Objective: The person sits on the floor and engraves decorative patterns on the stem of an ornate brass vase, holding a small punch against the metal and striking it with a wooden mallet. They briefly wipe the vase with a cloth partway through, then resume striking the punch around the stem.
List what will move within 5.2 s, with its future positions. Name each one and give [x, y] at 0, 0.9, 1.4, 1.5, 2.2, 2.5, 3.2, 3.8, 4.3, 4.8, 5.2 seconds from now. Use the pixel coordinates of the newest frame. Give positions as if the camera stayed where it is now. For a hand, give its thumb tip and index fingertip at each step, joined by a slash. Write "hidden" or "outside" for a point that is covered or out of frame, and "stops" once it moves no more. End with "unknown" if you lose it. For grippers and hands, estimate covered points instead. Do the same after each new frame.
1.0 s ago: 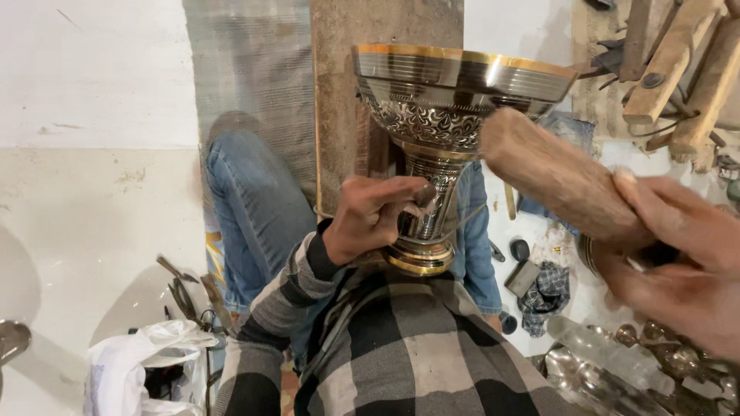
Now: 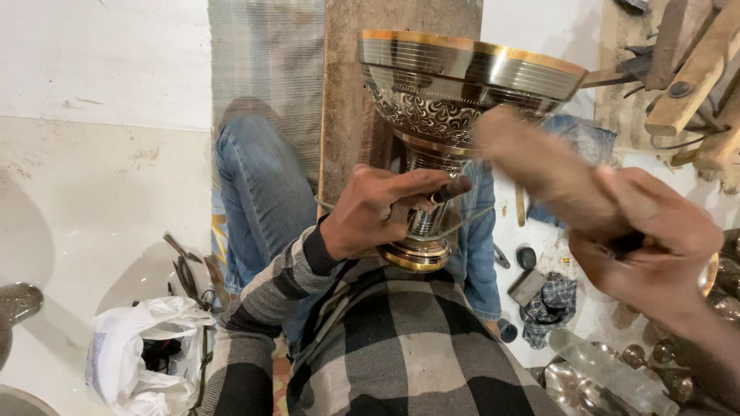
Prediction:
wooden mallet stick: [561, 181] [560, 245] [544, 257] [559, 238] [588, 204] [622, 218] [528, 206] [512, 174] [496, 129] [470, 146] [489, 153]
small metal engraving punch: [442, 193] [449, 218] [446, 226] [450, 218] [441, 209] [441, 214] [423, 183] [426, 194] [405, 192] [399, 195] [391, 201]
ornate brass vase: [449, 125] [458, 126] [462, 127] [462, 127] [460, 128] [458, 129] [442, 131] [425, 135] [420, 156] [427, 112] [417, 116]
left hand: [405, 201]/[446, 175] [408, 213]/[461, 195] [417, 217]/[464, 209] [416, 213]/[456, 201] [411, 207]/[445, 188] [403, 215]/[443, 195] [415, 192]/[425, 159] [390, 221]/[429, 170] [389, 202]/[403, 171] [391, 192]/[402, 175] [380, 201]/[397, 179]
right hand: [574, 227]/[573, 180] [585, 270]/[591, 223] [585, 281]/[605, 251] [585, 275]/[599, 241] [601, 279]/[615, 201] [593, 256]/[598, 208] [479, 248]/[508, 215] [516, 232]/[546, 182] [555, 188]/[534, 135] [535, 182]/[507, 126] [541, 169]/[519, 138]

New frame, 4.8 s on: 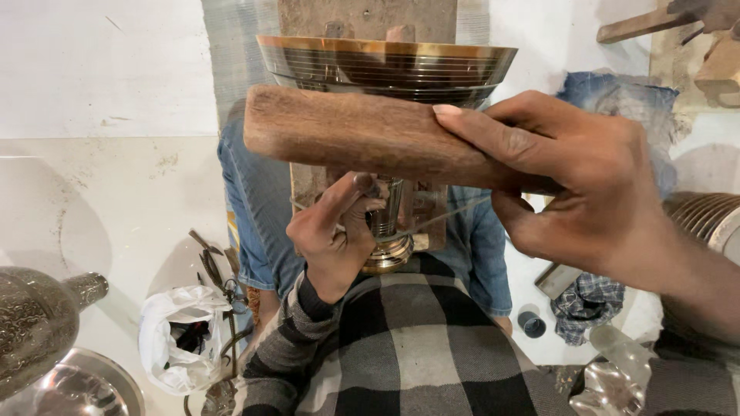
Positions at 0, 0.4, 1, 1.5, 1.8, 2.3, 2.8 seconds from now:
wooden mallet stick: [410, 139] [441, 143] [494, 136] [506, 181] [568, 206] [468, 278] [538, 67]
small metal engraving punch: [364, 192] [359, 198] [383, 188] [393, 188] [413, 198] [364, 195] [314, 192]
ornate brass vase: [387, 98] [381, 103] [362, 132] [371, 128] [369, 128] [372, 128] [390, 118]
left hand: [359, 189]/[362, 171] [352, 198]/[360, 175] [360, 212]/[370, 169] [364, 225]/[393, 167] [370, 224]/[414, 180] [404, 219]/[444, 215] [348, 203]/[327, 180]
right hand: [503, 172]/[440, 114] [515, 155]/[465, 125] [542, 180]/[553, 114] [549, 220]/[563, 147] [521, 244]/[541, 210] [460, 283]/[491, 268] [487, 114]/[504, 50]

